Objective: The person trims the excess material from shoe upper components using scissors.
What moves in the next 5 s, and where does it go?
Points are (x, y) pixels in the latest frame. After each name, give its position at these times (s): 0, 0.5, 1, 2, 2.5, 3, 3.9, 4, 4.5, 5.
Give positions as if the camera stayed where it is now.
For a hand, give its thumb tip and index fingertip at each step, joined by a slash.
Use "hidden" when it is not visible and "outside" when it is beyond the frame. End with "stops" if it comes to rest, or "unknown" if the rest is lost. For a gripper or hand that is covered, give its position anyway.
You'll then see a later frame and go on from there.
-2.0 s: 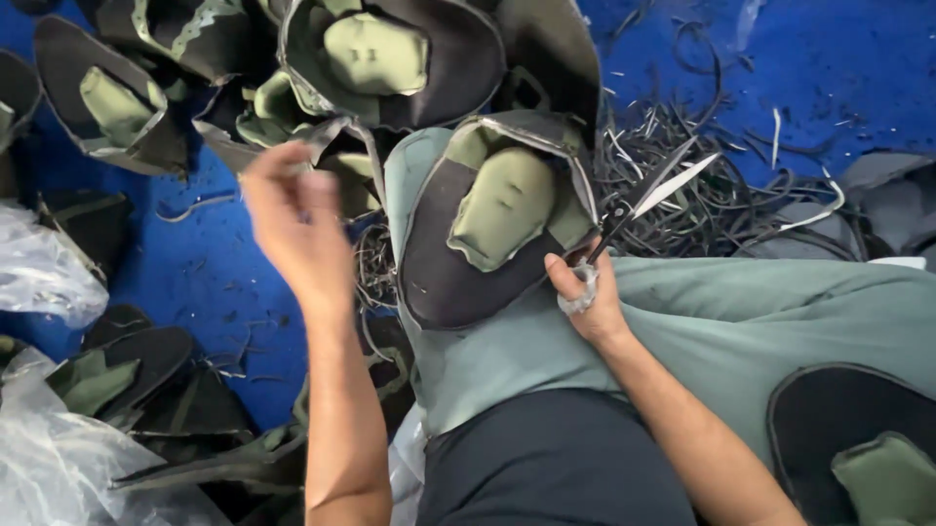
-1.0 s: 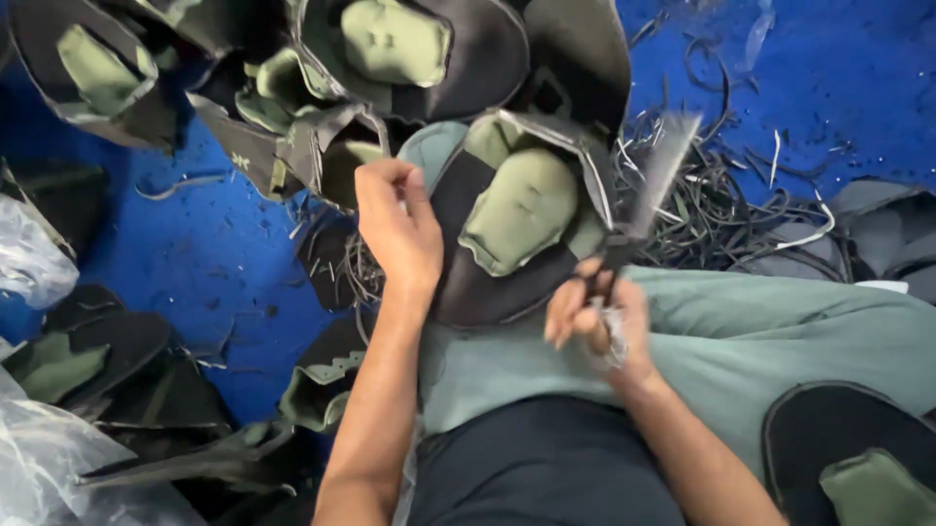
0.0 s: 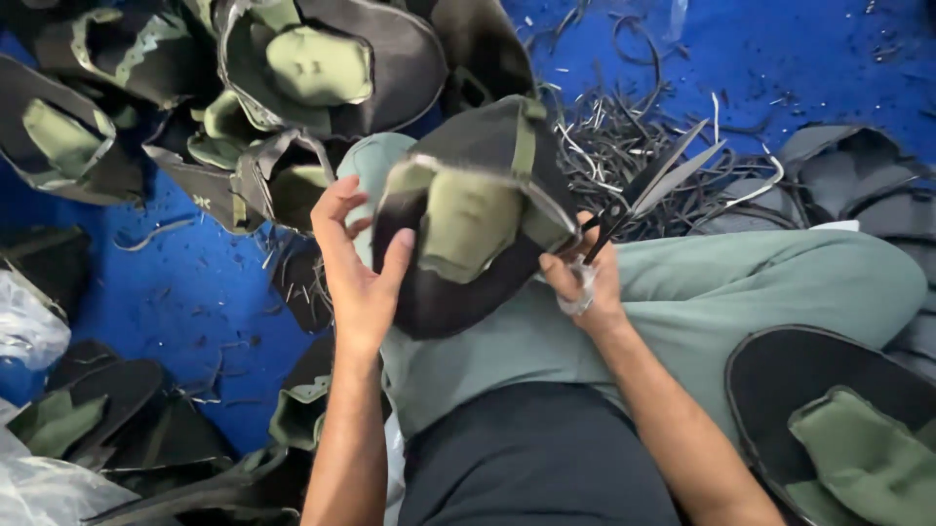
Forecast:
black-handled scissors: (617, 215) (552, 227) (573, 212) (660, 200) (658, 197) (508, 218) (467, 149) (471, 164) (454, 114) (602, 167)
black and green shoe upper: (471, 216) (423, 219) (441, 246) outside hidden hidden hidden hidden hidden hidden
black and green shoe upper: (486, 58) (486, 58) (486, 58) (486, 58) (506, 99) outside outside outside outside (446, 218)
left hand: (402, 232)/(374, 194) (359, 250)/(342, 219) (358, 264)/(351, 235) (746, 12)/outside (459, 73)/(470, 62) outside (374, 95)/(351, 82) (338, 67)/(314, 53) (317, 17)/outside (365, 246)/(338, 218)
right hand: (541, 257)/(555, 225) (524, 267)/(563, 239) (558, 269)/(591, 230) (630, 210)/(618, 228) (625, 215)/(611, 232) (579, 268)/(500, 304) (466, 208)/(465, 244) (479, 219)/(459, 255) (485, 141)/(434, 202) (596, 214)/(571, 229)

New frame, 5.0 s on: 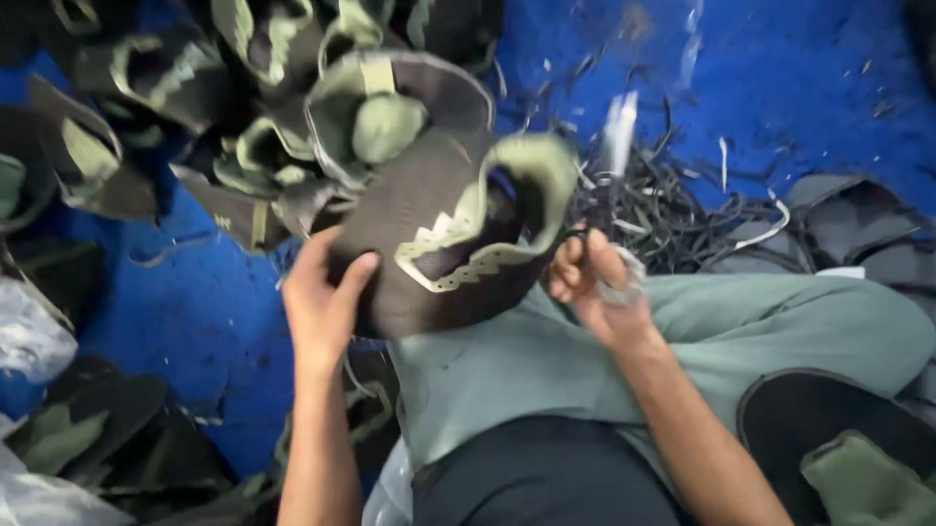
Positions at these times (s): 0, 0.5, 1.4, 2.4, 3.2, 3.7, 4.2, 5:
black-handled scissors: (608, 197) (527, 289) (491, 328) (505, 265) (583, 228) (600, 193) (636, 243) (633, 250)
black and green shoe upper: (453, 237) (452, 232) (447, 226) (453, 236) (462, 247) (439, 217) (480, 217) (512, 260)
left hand: (372, 260)/(348, 231) (435, 303)/(400, 263) (409, 269)/(399, 265) (402, 247)/(384, 232) (454, 130)/(451, 128) (368, 141)/(383, 147) (417, 184)/(423, 194) (477, 255)/(493, 264)
right hand: (601, 242)/(575, 256) (531, 349)/(542, 359) (541, 370)/(541, 394) (587, 294)/(512, 353) (547, 267)/(562, 256) (524, 242)/(531, 225) (573, 290)/(574, 280) (569, 331)/(576, 275)

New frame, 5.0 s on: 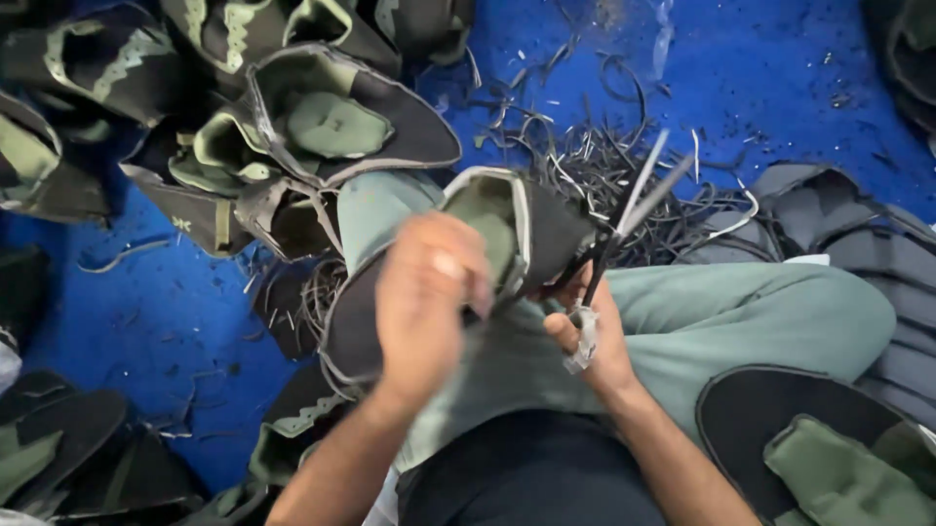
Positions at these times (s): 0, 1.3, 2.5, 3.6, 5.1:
black-handled scissors: (610, 241) (494, 328) (491, 326) (455, 307) (467, 310)
black and green shoe upper: (490, 256) (439, 223) (439, 225) (438, 228) (449, 231)
left hand: (454, 252)/(471, 260) (401, 273)/(397, 268) (376, 265)/(368, 233) (350, 202)/(337, 205) (387, 194)/(377, 192)
right hand: (548, 325)/(553, 266) (565, 376)/(541, 395) (555, 367)/(538, 387) (501, 347)/(504, 364) (511, 379)/(511, 376)

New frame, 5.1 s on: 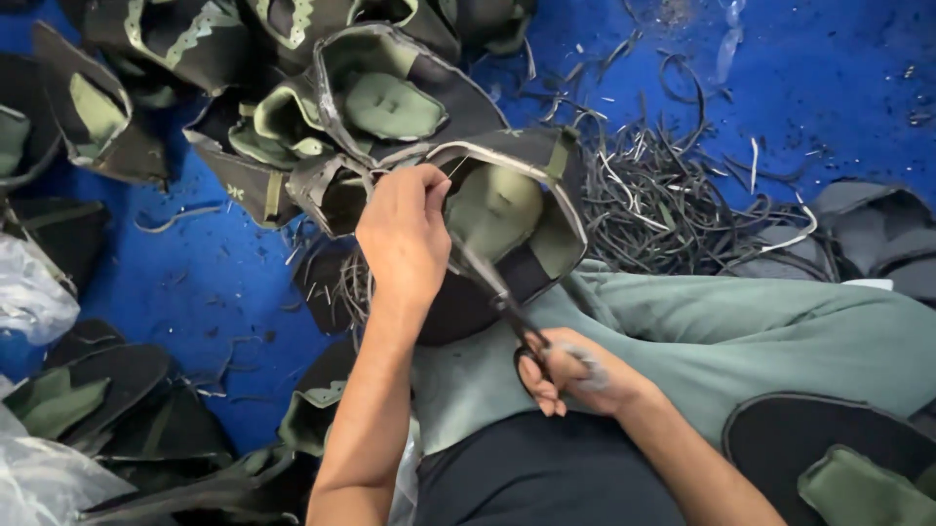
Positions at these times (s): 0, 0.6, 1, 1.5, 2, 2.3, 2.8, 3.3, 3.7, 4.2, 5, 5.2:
black-handled scissors: (506, 307) (530, 300) (541, 309) (610, 264) (541, 321) (534, 317) (498, 311) (508, 275) (518, 281) (547, 310) (622, 206) (629, 218)
black and green shoe upper: (497, 226) (488, 235) (480, 225) (473, 221) (476, 215) (479, 215) (482, 218) (479, 220) (481, 221) (487, 220) (485, 207) (495, 216)
left hand: (444, 183)/(435, 180) (361, 195)/(355, 197) (399, 215)/(393, 203) (480, 325)/(491, 317) (450, 280)/(458, 244) (443, 253)/(444, 250) (363, 235)/(370, 240) (379, 235)/(386, 238) (382, 233)/(388, 239) (390, 241)/(355, 217) (435, 341)/(461, 315) (353, 329)/(371, 310)
right hand: (545, 380)/(543, 378) (567, 364)/(556, 368) (568, 383)/(560, 375) (605, 332)/(582, 330) (611, 371)/(576, 393) (606, 366)/(566, 386) (564, 348)/(551, 374) (582, 309)/(536, 351) (556, 320)/(555, 357) (585, 370)/(570, 388) (545, 270)/(557, 236) (553, 265)/(565, 227)

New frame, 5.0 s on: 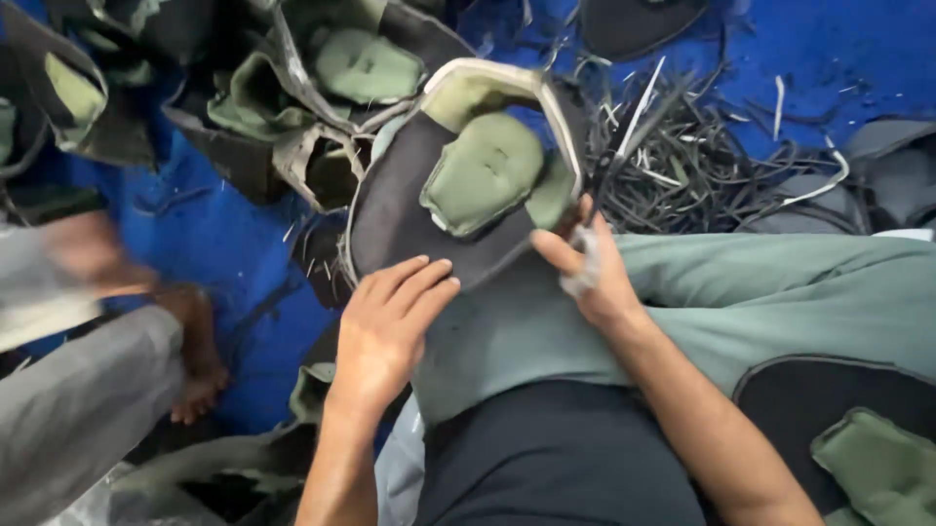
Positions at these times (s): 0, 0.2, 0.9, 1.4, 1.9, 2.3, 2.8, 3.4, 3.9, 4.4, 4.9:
black-handled scissors: (611, 168) (619, 180) (599, 206) (578, 234) (625, 178) (596, 218) (626, 216) (627, 196) (626, 191) (634, 193) (637, 191)
black and green shoe upper: (468, 178) (481, 187) (483, 193) (429, 192) (472, 216) (479, 204) (768, 73) hidden hidden hidden hidden
black and green shoe upper: (373, 61) (373, 61) (373, 61) (373, 61) (373, 61) (373, 61) (373, 61) (388, 80) outside (435, 109) (541, 192)
left hand: (424, 318)/(447, 290) (341, 311)/(357, 291) (421, 210)/(381, 167) (355, 215)/(336, 196) (468, 310)/(469, 300) (443, 212)/(405, 183) (757, 67)/(784, 29) (447, 126)/(407, 96) outside (286, 173)/(323, 131) (478, 260)/(498, 184)
right hand: (535, 240)/(547, 204) (543, 234)/(554, 194) (531, 253)/(546, 216) (555, 261)/(595, 260) (565, 236)/(579, 218) (566, 245)/(593, 234) (599, 220)/(588, 238) (600, 214)/(585, 235) (593, 216)/(582, 239) (604, 207)/(584, 234) (600, 224)/(586, 228)

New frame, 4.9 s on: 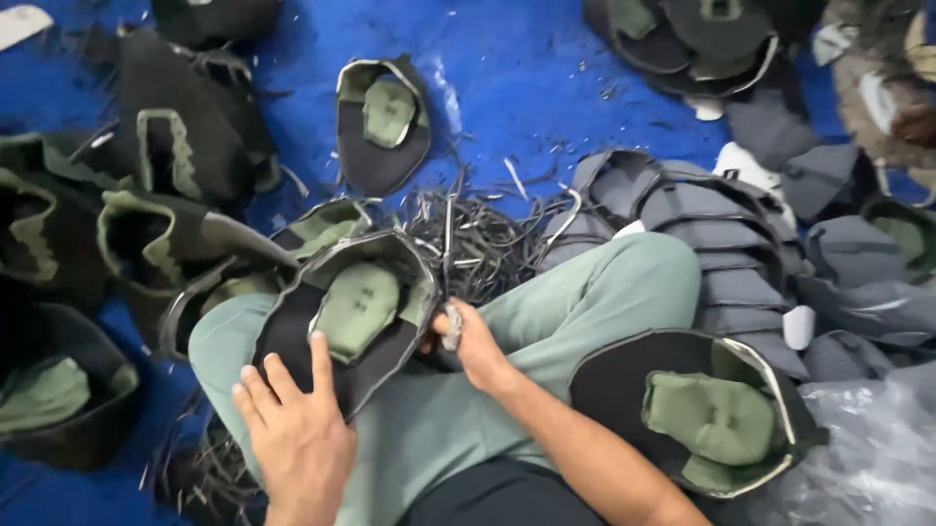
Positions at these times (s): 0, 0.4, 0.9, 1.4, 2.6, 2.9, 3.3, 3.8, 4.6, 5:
black-handled scissors: (445, 270) (440, 297) (340, 283) (431, 248) (389, 385) (372, 408) (364, 423) (348, 424) (346, 412) (381, 387)
black and green shoe upper: (351, 321) (273, 179) (249, 229) (128, 339) (270, 358) (246, 362) (250, 353) (256, 354) (268, 352) (267, 359)
left hand: (329, 407)/(309, 334) (195, 261)/(170, 207) (181, 348)/(149, 333) (145, 404)/(95, 376) (237, 424)/(178, 409) (295, 421)/(213, 421) (253, 419)/(246, 426) (231, 419)/(241, 425) (215, 428)/(233, 431) (217, 408)/(154, 409)
right hand: (429, 312)/(421, 321) (435, 347)/(436, 353) (383, 307)/(367, 358) (423, 292)/(426, 318) (416, 446)/(431, 441) (429, 431)/(425, 452) (428, 432)/(432, 466) (403, 439)/(422, 461) (398, 459)/(404, 455) (432, 439)/(428, 443)

